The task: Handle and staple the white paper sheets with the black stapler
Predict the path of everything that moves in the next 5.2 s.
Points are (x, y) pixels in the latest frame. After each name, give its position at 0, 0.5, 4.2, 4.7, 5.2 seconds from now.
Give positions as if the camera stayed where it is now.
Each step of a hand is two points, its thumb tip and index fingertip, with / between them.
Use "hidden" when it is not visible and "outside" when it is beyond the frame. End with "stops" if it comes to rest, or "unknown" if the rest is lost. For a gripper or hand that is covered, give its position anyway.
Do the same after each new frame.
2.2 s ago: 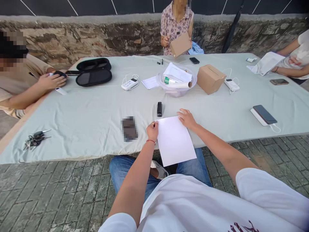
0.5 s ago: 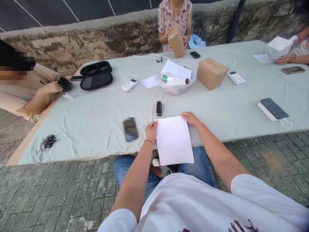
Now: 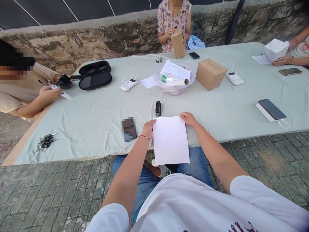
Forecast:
right hand: (181, 116)/(184, 119) (180, 116)/(177, 115) (166, 108)/(166, 109) (149, 102)/(150, 98) (150, 104)/(151, 102)

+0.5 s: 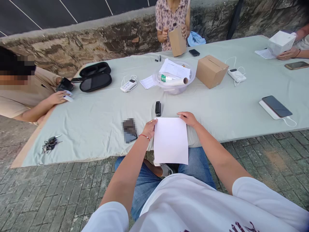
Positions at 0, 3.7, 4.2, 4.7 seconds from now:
right hand: (180, 116)/(177, 115) (165, 108)/(165, 109) (148, 102)/(149, 98) (149, 105)/(150, 102)

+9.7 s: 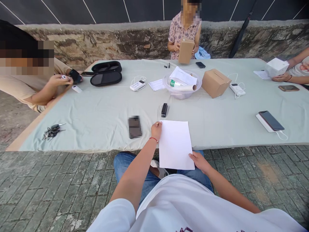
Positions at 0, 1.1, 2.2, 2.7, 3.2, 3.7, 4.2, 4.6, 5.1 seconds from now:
right hand: (188, 154)/(187, 156) (188, 123)/(187, 124) (189, 122)/(185, 119) (191, 123)/(189, 123) (189, 123)/(187, 125) (187, 123)/(183, 121) (187, 120)/(183, 119) (171, 123)/(163, 120) (167, 124)/(161, 122)

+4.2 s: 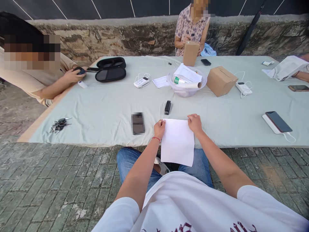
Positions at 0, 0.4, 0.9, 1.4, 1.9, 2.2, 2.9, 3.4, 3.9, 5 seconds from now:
left hand: (165, 120)/(165, 125) (165, 121)/(165, 125) (164, 120)/(164, 125) (164, 121)/(164, 125) (164, 121)/(164, 126) (163, 121)/(164, 126) (163, 121)/(164, 125) (164, 121)/(163, 126) (161, 118)/(161, 121) (166, 116)/(164, 116)
right hand: (190, 118)/(186, 117) (174, 121)/(166, 117) (170, 121)/(164, 120) (167, 121)/(162, 119) (163, 119)/(164, 121) (167, 116)/(164, 117) (170, 121)/(168, 122) (189, 121)/(190, 125) (191, 119)/(187, 121) (194, 147)/(191, 146)

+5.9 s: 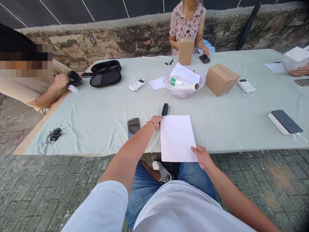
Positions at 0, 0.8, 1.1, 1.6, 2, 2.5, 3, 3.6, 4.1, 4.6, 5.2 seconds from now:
stack of white paper sheets: (178, 138) (175, 137) (174, 137) (173, 138) (172, 139) (172, 139) (172, 141) (173, 141) (175, 148) (183, 146) (190, 144)
right hand: (191, 147)/(188, 147) (188, 149)/(187, 151) (192, 130)/(194, 133) (160, 103)/(160, 99) (153, 108)/(153, 105) (153, 110)/(152, 107) (153, 111)/(153, 109) (197, 126)/(197, 130) (191, 158)/(190, 154) (196, 154)/(194, 151) (212, 149)/(212, 146)

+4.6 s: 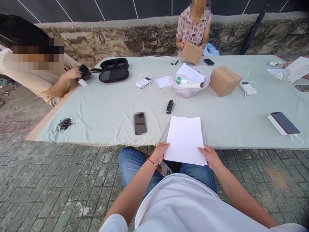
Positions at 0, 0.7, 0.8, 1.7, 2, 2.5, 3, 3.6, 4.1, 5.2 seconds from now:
stack of white paper sheets: (185, 140) (192, 139) (195, 138) (187, 141) (187, 141) (186, 144) (188, 143) (189, 143) (184, 144) (184, 146)
left hand: (171, 142)/(171, 144) (166, 149)/(166, 149) (167, 151)/(168, 150) (166, 149)/(170, 150) (171, 152)/(171, 152) (167, 152)/(173, 152) (167, 151)/(174, 150) (171, 153)/(172, 151) (166, 149)/(173, 149) (173, 146)/(176, 147)
right hand: (198, 148)/(196, 146) (213, 145)/(212, 142) unknown

